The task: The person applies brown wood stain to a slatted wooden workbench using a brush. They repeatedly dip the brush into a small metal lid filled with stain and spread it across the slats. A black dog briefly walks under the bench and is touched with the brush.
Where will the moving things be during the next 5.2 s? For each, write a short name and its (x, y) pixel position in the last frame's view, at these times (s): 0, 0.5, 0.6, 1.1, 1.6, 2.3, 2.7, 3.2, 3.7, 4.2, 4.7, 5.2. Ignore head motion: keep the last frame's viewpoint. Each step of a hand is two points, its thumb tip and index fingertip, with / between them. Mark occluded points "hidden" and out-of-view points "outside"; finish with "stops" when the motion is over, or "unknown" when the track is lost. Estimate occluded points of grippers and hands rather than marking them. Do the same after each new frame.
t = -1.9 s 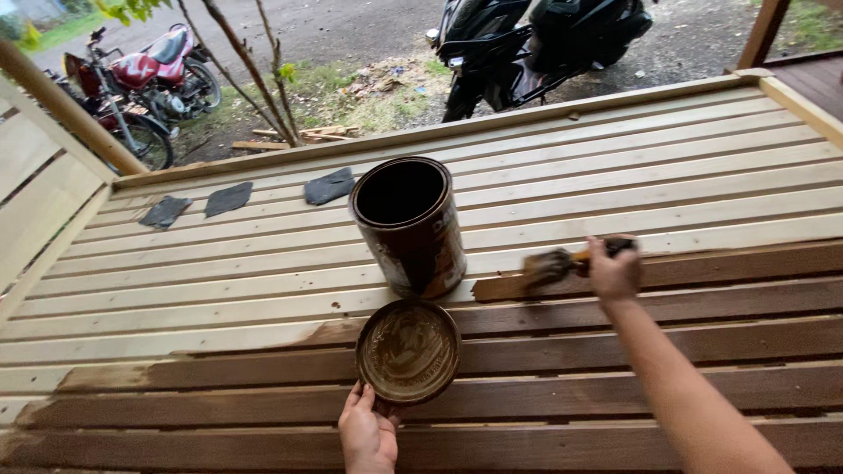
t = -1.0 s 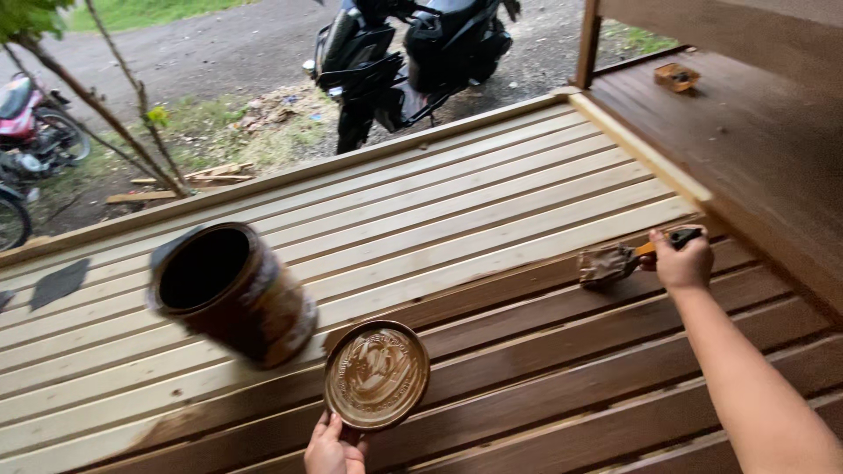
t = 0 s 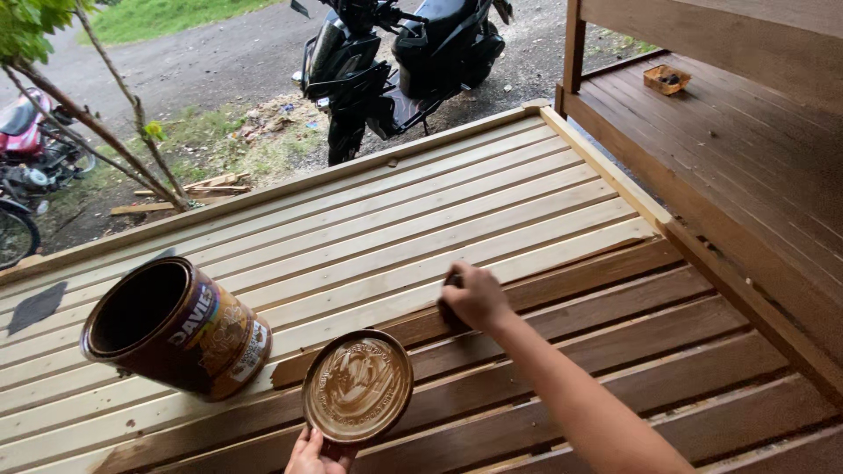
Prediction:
paint brush: (453, 296) (650, 232) (670, 225) (633, 237) (421, 295) (341, 307) (489, 262) (362, 308) (369, 310) (465, 271) (387, 293) (525, 246)
round metal can lid: (357, 387) (365, 384) (369, 384) (353, 393) (323, 410) (272, 428) (272, 425) (260, 430) (257, 435) (260, 431) (275, 426) (318, 407)
left hand: (316, 428)/(324, 410) (323, 425)/(326, 409) (325, 426)/(326, 412) (311, 438)/(314, 421) (278, 460)/(280, 444) outside/(229, 463) outside/(228, 460) outside/(217, 468) outside outside/(219, 468) (226, 471)/(235, 458) (272, 453)/(280, 437)
right hand: (457, 291)/(456, 291) (658, 210)/(662, 211) (673, 207)/(675, 207) (637, 210)/(637, 218) (425, 261)/(430, 267) (341, 286)/(344, 292) (481, 233)/(482, 244) (373, 276)/(375, 283) (359, 282)/(363, 290) (473, 246)/(487, 260) (391, 269)/(400, 267) (498, 237)/(510, 236)

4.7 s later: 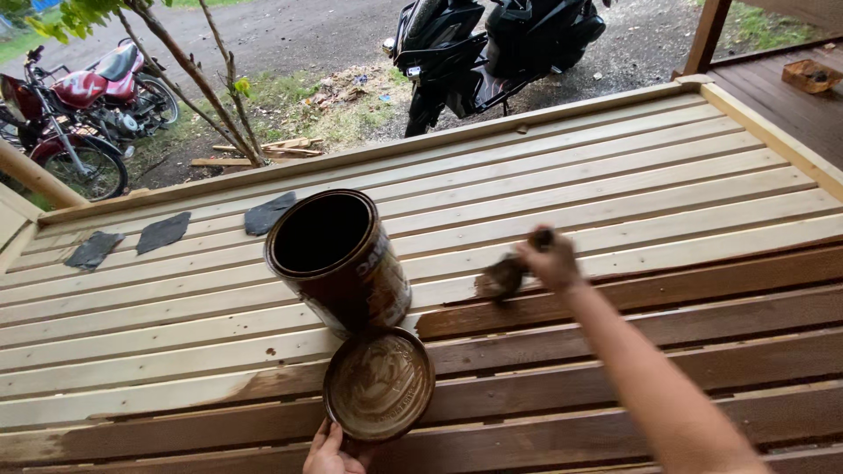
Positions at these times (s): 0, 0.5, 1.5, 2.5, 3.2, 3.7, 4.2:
paint brush: (514, 267) (680, 237) (694, 253) (740, 215) (771, 237) (727, 234) (790, 239)
round metal can lid: (378, 384) (425, 373) (482, 361) (513, 346) stops
left hand: (333, 420)/(338, 409) (383, 410)/(386, 397) (443, 397)/(444, 380) (477, 379)/(473, 361) (491, 362)/(487, 338) (479, 371)/(475, 357) (473, 360)/(472, 341)
right hand: (523, 243)/(532, 242) (647, 223)/(659, 224) (686, 238)/(683, 233) (732, 222)/(732, 204) (727, 229)/(721, 225) (732, 221)/(728, 220) (745, 229)/(735, 223)

